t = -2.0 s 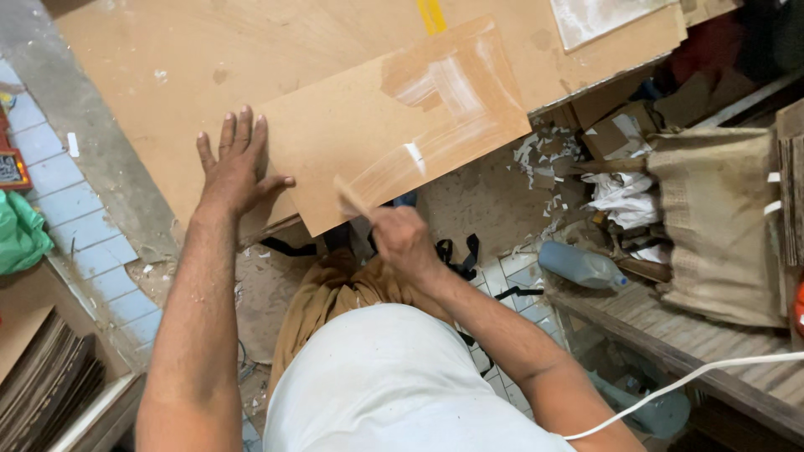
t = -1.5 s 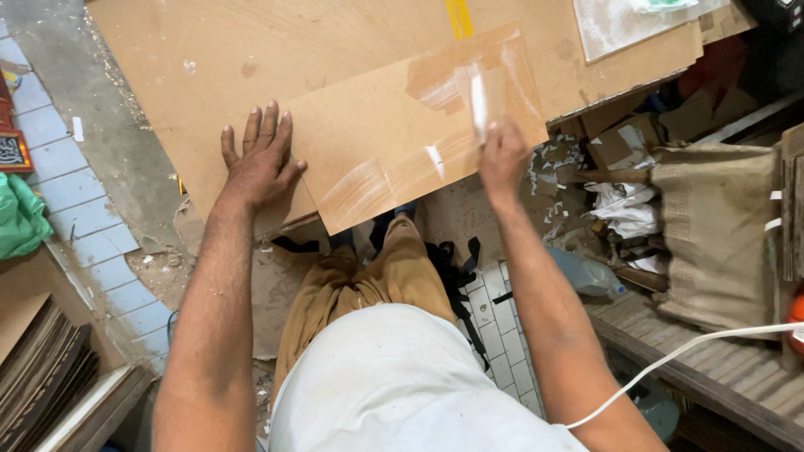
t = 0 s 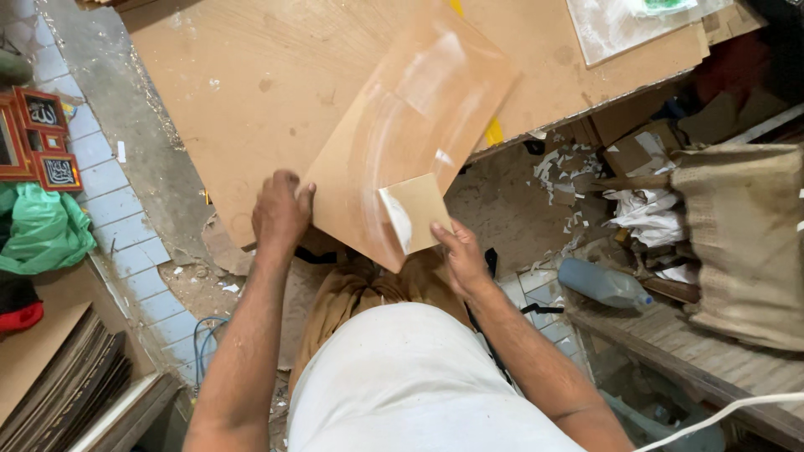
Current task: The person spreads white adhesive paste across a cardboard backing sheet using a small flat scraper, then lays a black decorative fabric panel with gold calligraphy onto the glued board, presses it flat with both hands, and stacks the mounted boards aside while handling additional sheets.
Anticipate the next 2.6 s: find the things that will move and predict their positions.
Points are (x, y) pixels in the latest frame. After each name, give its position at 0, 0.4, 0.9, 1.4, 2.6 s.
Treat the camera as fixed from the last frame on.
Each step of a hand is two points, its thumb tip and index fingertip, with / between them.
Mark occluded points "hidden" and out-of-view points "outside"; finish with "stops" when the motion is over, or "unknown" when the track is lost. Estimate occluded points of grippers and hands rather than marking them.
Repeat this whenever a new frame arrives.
rectangular brown backing board: (412, 132) (399, 88) (398, 91) (393, 82) (465, 104)
small flat scraper card: (417, 213) (491, 184) (420, 247) (396, 209) (578, 125)
left hand: (318, 185)/(300, 179) (374, 198)/(363, 211) (375, 181)/(361, 133) (342, 169)/(358, 133) (400, 153)/(348, 96)
right hand: (440, 222)/(429, 214) (496, 201)/(492, 193) (432, 250)/(424, 234) (416, 221)/(411, 211) (583, 139)/(570, 135)

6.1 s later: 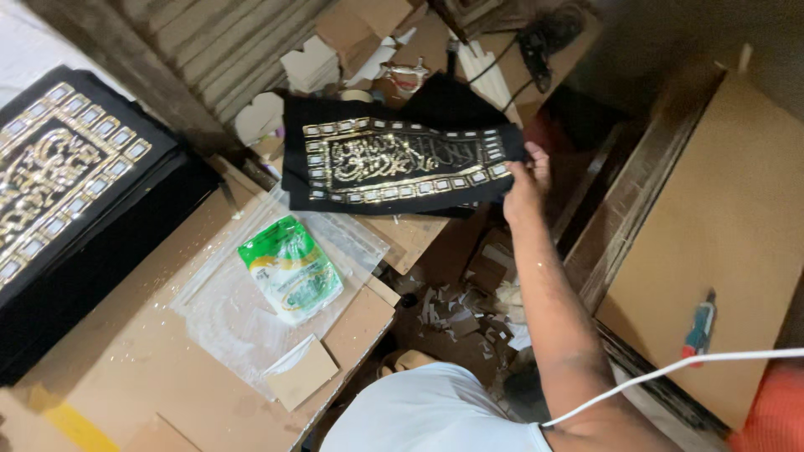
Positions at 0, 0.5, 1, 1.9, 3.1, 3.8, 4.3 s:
black fabric panel with gold calligraphy: (400, 157) (406, 260) (414, 403) outside outside outside outside

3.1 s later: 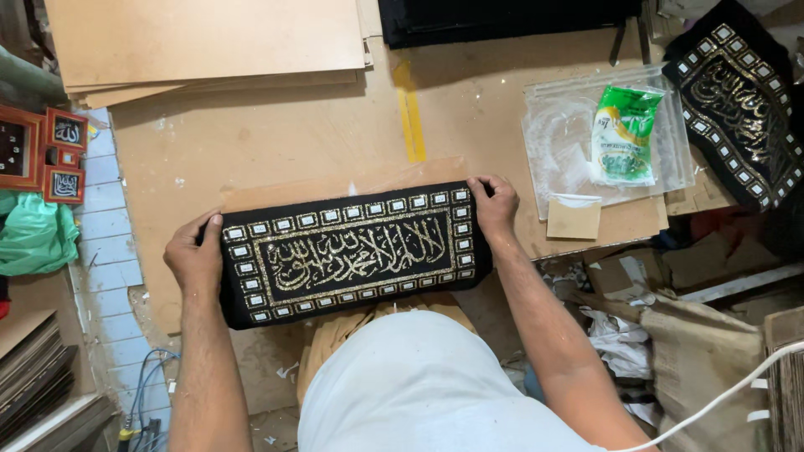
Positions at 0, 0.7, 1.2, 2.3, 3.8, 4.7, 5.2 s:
black fabric panel with gold calligraphy: (354, 255) (352, 244) (347, 241) (345, 237) (317, 199) (331, 194) (352, 197)
left hand: (215, 217)/(211, 210) (213, 200)/(208, 195) (205, 199)/(196, 193) (199, 188)/(194, 185) (166, 210)/(159, 198) (163, 198)/(164, 187) (166, 178)/(192, 174)
right hand: (472, 180)/(475, 180) (465, 162)/(471, 160) (474, 159)/(479, 158) (469, 157)/(472, 158) (479, 170)/(479, 167) (499, 159)/(476, 157) (496, 153)/(476, 150)

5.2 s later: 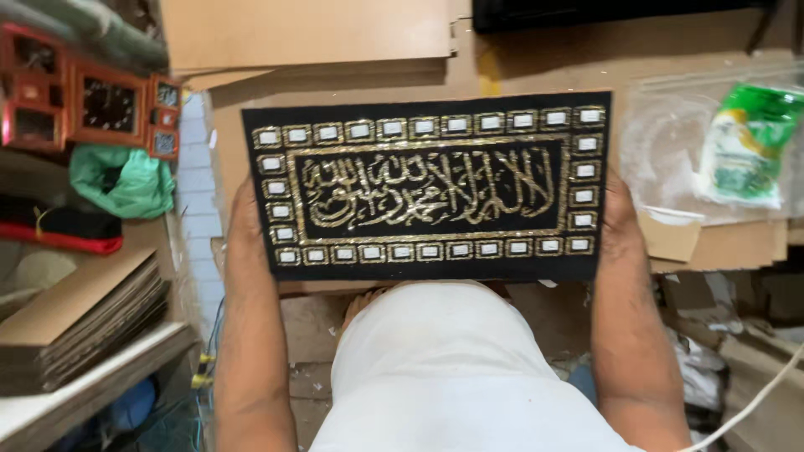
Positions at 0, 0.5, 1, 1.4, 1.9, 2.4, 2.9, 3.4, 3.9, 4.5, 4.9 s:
black fabric panel with gold calligraphy: (427, 188) (415, 188) (408, 187) (407, 189) (409, 185) (412, 207) (423, 259) (443, 260) (527, 181) outside outside
rectangular brown backing board: (308, 25) (308, 25) (308, 25) (308, 25) (308, 25) (308, 25) (308, 25) (308, 25) (308, 25) (308, 25) outside
left hand: (261, 160)/(283, 156) (233, 165)/(237, 167) (362, 202)/(323, 164) (420, 199)/(396, 155) (350, 208)/(310, 172) (394, 257)/(360, 212) (407, 308)/(370, 271) (411, 318)/(403, 299) (507, 275)/(491, 237) (345, 168)/(340, 151) (343, 88)/(320, 57)
right hand: (591, 157)/(568, 152) (600, 155)/(598, 163) (481, 196)/(516, 152) (417, 217)/(438, 161) (476, 200)/(514, 153) (488, 246)/(503, 203) (524, 293)/(513, 262) (528, 353)/(531, 347) (581, 232)/(580, 220) outside outside

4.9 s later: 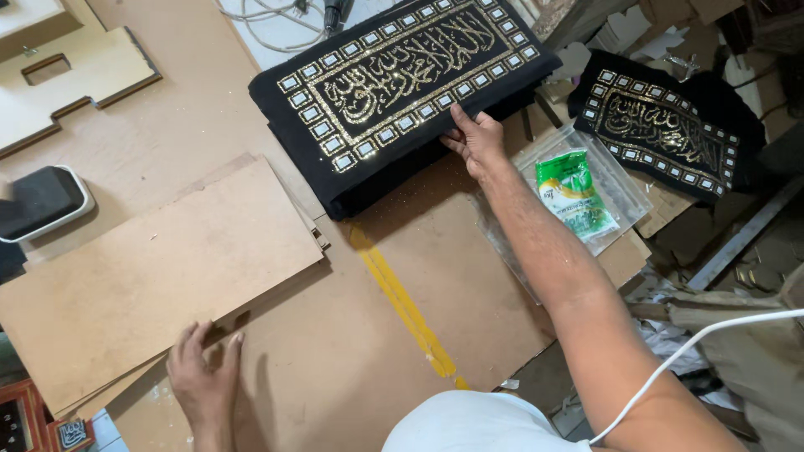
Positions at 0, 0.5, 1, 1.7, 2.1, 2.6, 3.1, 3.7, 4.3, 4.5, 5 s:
small flat scraper card: (568, 294) (568, 294) (568, 293) (583, 295) (626, 254) (575, 239) (561, 247) (563, 248) (564, 300) (544, 351) (406, 438)
black fabric panel with gold calligraphy: (404, 78) (417, 115) (417, 115) (417, 115) (417, 115) (417, 115) (417, 115) (417, 115) hidden hidden hidden
rectangular brown backing board: (157, 282) (188, 277) (267, 267) (373, 410) (370, 406) (373, 408) (376, 411) (373, 411) (369, 410) (379, 412) (390, 384)
left hand: (241, 340)/(206, 327) (236, 317)/(216, 297) (290, 349)/(286, 327) (471, 431)/(433, 400) (479, 433)/(429, 399) (473, 432)/(427, 398) (473, 430)/(429, 398) (473, 433)/(428, 398) (468, 442)/(425, 397) outside/(436, 408) outside
right hand: (453, 99)/(458, 115) (580, 257)/(577, 267) (565, 308)/(595, 312) (584, 310)/(595, 306) (633, 272)/(627, 266) (593, 259)/(584, 245) (579, 265)/(575, 254) (580, 273)/(579, 254) (583, 302)/(568, 302) (565, 356)/(549, 352) outside

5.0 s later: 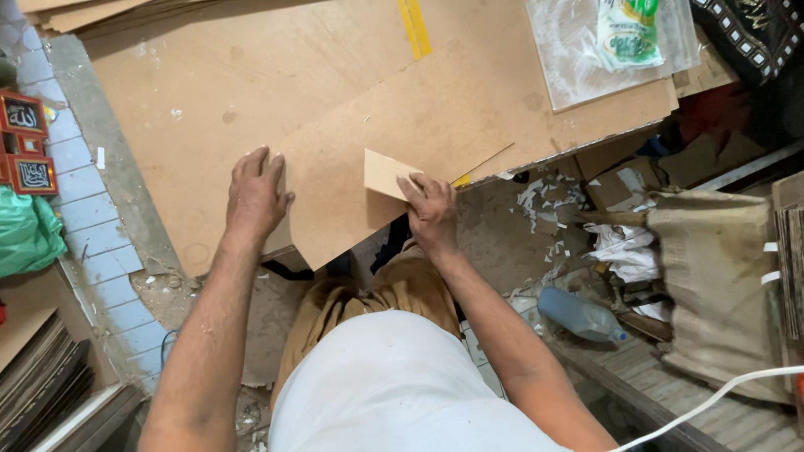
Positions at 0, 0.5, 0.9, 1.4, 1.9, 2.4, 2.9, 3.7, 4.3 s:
small flat scraper card: (392, 176) (398, 177) (320, 233) (362, 255) (426, 225) (399, 254) (386, 200) (504, 211) (507, 116)
rectangular brown backing board: (383, 144) (380, 155) (373, 154) (370, 167) (308, 138) (317, 136) (317, 136) (406, 176) (388, 162)
left hand: (292, 196)/(282, 154) (291, 200)/(279, 155) (291, 200)/(277, 156) (287, 228)/(257, 195) (311, 228)/(293, 228) (303, 219)/(283, 172) (302, 218)/(282, 169) (375, 234)/(369, 218) (301, 218)/(271, 195)
right hand: (413, 204)/(401, 187) (402, 212)/(397, 198) (332, 263)/(331, 256) (383, 265)/(374, 259) (436, 245)/(436, 233) (416, 272)/(413, 259) (392, 221)/(394, 216) (512, 219)/(503, 214) (523, 126)/(516, 119)

